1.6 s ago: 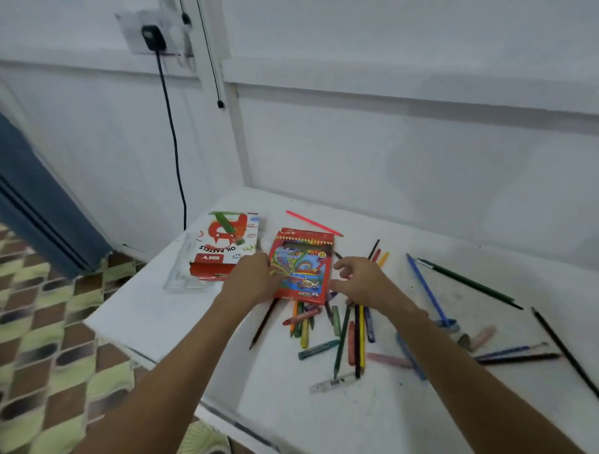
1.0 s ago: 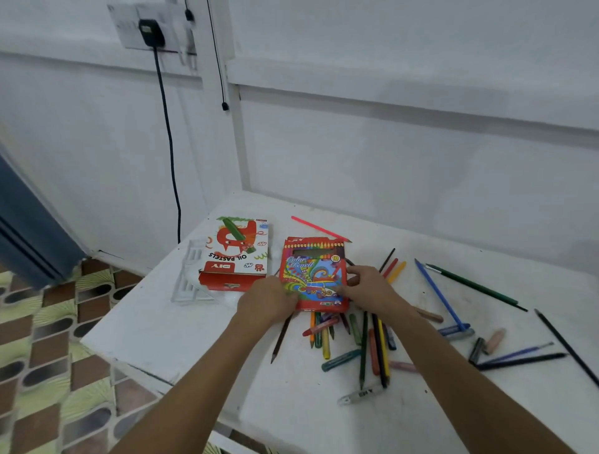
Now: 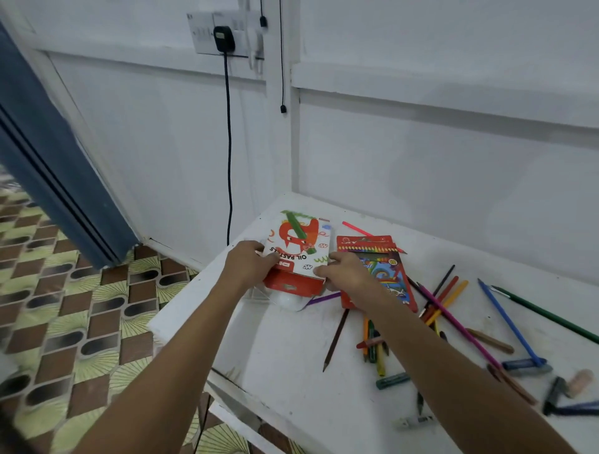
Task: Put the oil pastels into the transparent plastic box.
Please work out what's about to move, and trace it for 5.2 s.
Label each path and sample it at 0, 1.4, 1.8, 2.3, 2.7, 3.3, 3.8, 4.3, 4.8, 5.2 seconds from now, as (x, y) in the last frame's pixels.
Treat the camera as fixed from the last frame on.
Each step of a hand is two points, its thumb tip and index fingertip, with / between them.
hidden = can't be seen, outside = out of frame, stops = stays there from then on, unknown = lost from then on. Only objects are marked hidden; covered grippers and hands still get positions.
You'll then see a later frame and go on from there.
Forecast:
white and red oil pastel carton: (299, 252) (330, 272) stops
transparent plastic tray: (257, 292) (222, 248) (360, 236) outside outside outside outside outside stops
black oil pastel: (554, 395) (554, 395) (554, 395) (554, 395) (554, 395) (554, 395) (554, 395) (554, 395) (562, 371) (588, 440)
peach oil pastel: (578, 384) (578, 384) (578, 384) (578, 384) (578, 384) (578, 384) (578, 384) (568, 385) outside outside
left hand: (277, 251)/(266, 253) (206, 232)/(205, 236) (322, 250)/(330, 237) (526, 313)/(538, 287) outside outside outside/(585, 427) (557, 409)/(546, 416) (589, 373)/(577, 373) outside
right hand: (314, 271)/(318, 261) (342, 275)/(357, 259) (405, 216)/(372, 235) outside outside outside outside (588, 376)/outside outside outside

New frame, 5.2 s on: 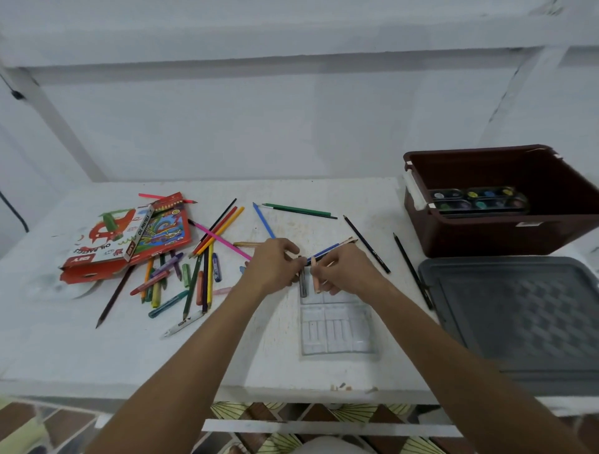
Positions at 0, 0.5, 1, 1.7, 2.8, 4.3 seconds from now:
peach oil pastel: (316, 277) (310, 285) (310, 288) (310, 288) (310, 294) (310, 294)
blue oil pastel: (273, 249) (273, 249) (273, 249) (273, 249) (272, 253) (318, 282)
gray oil pastel: (277, 253) (277, 253) (277, 253) (277, 253) (275, 259) (324, 286)
left hand: (306, 256)/(297, 253) (304, 272)/(302, 271) (301, 280)/(307, 272) (307, 284)/(311, 274) (262, 258)/(259, 256) (316, 282)/(317, 291)
right hand: (310, 267)/(315, 275) (312, 281)/(311, 278) (309, 288)/(304, 274) (305, 293)/(303, 277) (285, 252)/(281, 250) (326, 286)/(325, 273)

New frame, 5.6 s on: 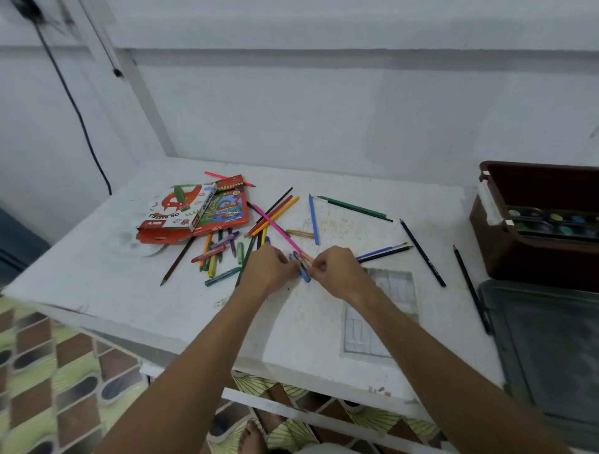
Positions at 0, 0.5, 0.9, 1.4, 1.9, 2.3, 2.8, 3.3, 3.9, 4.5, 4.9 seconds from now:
light blue oil pastel: (301, 270) (299, 269) (299, 264) (366, 269) (378, 287) (381, 288) (381, 292) (382, 290) hidden hidden (375, 286)
brown oil pastel: (305, 263) (305, 264) (309, 263) (391, 270) (390, 285) (388, 288) (387, 291) (387, 292) hidden hidden (382, 284)
ochre oil pastel: (299, 233) (299, 233) (299, 233) (299, 233) (299, 233) (299, 233) (299, 233) (299, 233) (301, 234) (288, 231) (360, 245)
light orange oil pastel: (311, 259) (311, 259) (311, 259) (311, 259) (311, 259) (311, 259) (311, 259) (311, 259) (311, 259) (324, 259) (403, 262)
left hand: (297, 261)/(287, 275) (299, 260)/(284, 266) (305, 252)/(293, 262) (365, 264)/(360, 272) (379, 276)/(373, 284) (382, 277)/(378, 273) (383, 282)/(383, 276) (380, 281)/(381, 273) (295, 231)/(295, 219) (288, 226)/(289, 223) (359, 238)/(360, 236)
right hand: (310, 266)/(314, 272) (308, 272)/(317, 274) (314, 269)/(322, 277) (396, 284)/(394, 291) (393, 294)/(398, 313) (393, 284)/(389, 271) (387, 289)/(382, 278) (384, 289)/(376, 272) (311, 263)/(320, 251) (324, 261)/(324, 256) (405, 256)/(402, 246)

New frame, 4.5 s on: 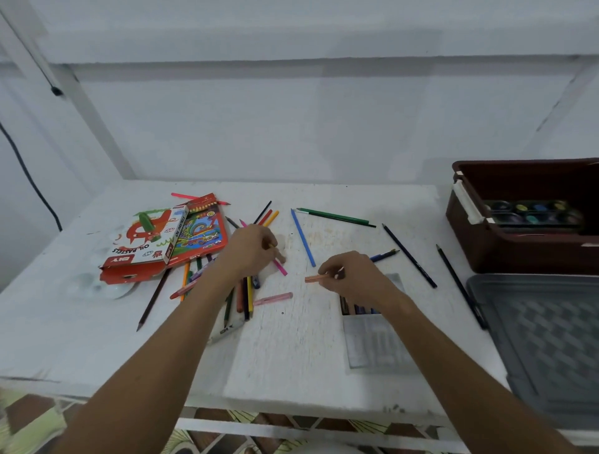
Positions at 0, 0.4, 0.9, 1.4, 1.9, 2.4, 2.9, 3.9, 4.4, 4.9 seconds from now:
ochre oil pastel: (275, 251) (350, 257) (371, 289) (375, 292) (374, 293) (372, 288) (369, 284) stops
light orange oil pastel: (319, 277) (395, 270) (390, 289) (385, 292) (382, 292) (379, 288) stops
pink oil pastel: (273, 299) (273, 299) (273, 299) (273, 299) (273, 299) (272, 299) (270, 299) (405, 297) stops
red-orange oil pastel: (240, 296) (240, 296) (240, 296) (240, 296) (240, 296) (240, 296) (239, 292) (351, 322) (351, 336) (350, 343)
left hand: (275, 245)/(275, 242) (354, 252)/(354, 250) (391, 273)/(375, 266) (388, 286)/(384, 282) (388, 291)/(389, 288) (316, 274)/(313, 267) (239, 292)/(235, 315) (357, 338)/(347, 357) (362, 347)/(346, 363) (356, 332)/(344, 320)
right hand: (319, 279)/(318, 273) (400, 265)/(395, 255) (394, 279)/(397, 276) (401, 296)/(392, 293) (400, 293)/(394, 294) (348, 289)/(343, 280) (270, 297)/(266, 287) (404, 295)/(402, 292) (404, 290)/(402, 287) (401, 306)/(397, 287)

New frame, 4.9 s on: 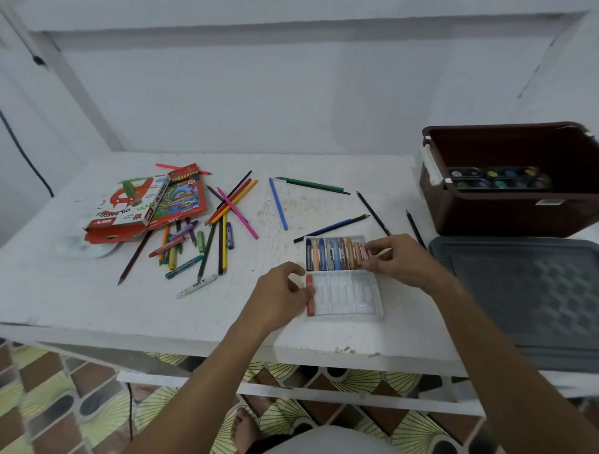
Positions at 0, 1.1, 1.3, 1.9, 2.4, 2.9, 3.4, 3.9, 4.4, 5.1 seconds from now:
pink oil pastel: (365, 254) (337, 252) (332, 252) stops
red-orange oil pastel: (310, 295) (273, 298) stops
white oil pastel: (197, 286) (200, 284) (200, 284) (182, 278) (267, 272) (278, 289) (277, 293) (278, 292) (275, 292) (270, 291)
dark blue oil pastel: (229, 235) (229, 235) (229, 235) (226, 235) (288, 280) (283, 288) (279, 291) (280, 290) (276, 289) (269, 287)
left hand: (315, 284)/(307, 274) (224, 267)/(220, 258) (192, 284)/(185, 271) (184, 276)/(180, 275) (279, 266)/(271, 259) (286, 269)/(284, 266) (283, 283)/(287, 272) (284, 284)/(287, 283) (200, 252)/(204, 244) (153, 251)/(157, 253)
right hand: (360, 262)/(360, 247) (282, 251)/(281, 242) (236, 241)/(242, 233) (230, 239)/(238, 243) (290, 280)/(296, 273) (284, 294)/(290, 297) (286, 291)/(277, 278) (288, 294)/(278, 288) (228, 270)/(227, 258) (188, 262)/(191, 255)

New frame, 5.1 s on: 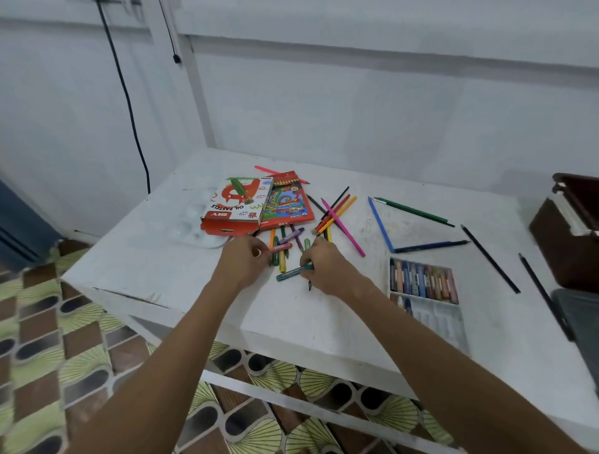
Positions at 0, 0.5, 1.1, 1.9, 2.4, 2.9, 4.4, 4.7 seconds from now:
red oil pastel: (279, 248) (332, 246) (415, 315) (420, 324) (422, 325) (422, 324) hidden (419, 319)
teal oil pastel: (294, 272) (361, 255) (438, 312) (434, 325) (433, 325) (432, 323) hidden (428, 321)
purple oil pastel: (292, 236) (292, 236) (292, 236) (292, 236) (292, 236) (292, 236) (305, 234) (382, 267)
light green oil pastel: (307, 244) (307, 244) (307, 244) (307, 244) (307, 244) (307, 244) (323, 243) (412, 278)
left hand: (269, 251)/(270, 253) (333, 234)/(335, 233) (422, 293)/(414, 285) (421, 309)/(428, 299) (423, 314)/(424, 302) (423, 317)/(427, 303) (304, 236)/(300, 245) (382, 276)/(378, 280)
right hand: (300, 267)/(300, 261) (359, 248)/(357, 240) (425, 296)/(427, 290) (428, 320)/(419, 289) (424, 322)/(417, 292) (420, 332)/(417, 296) (327, 243)/(327, 243) (411, 277)/(414, 272)

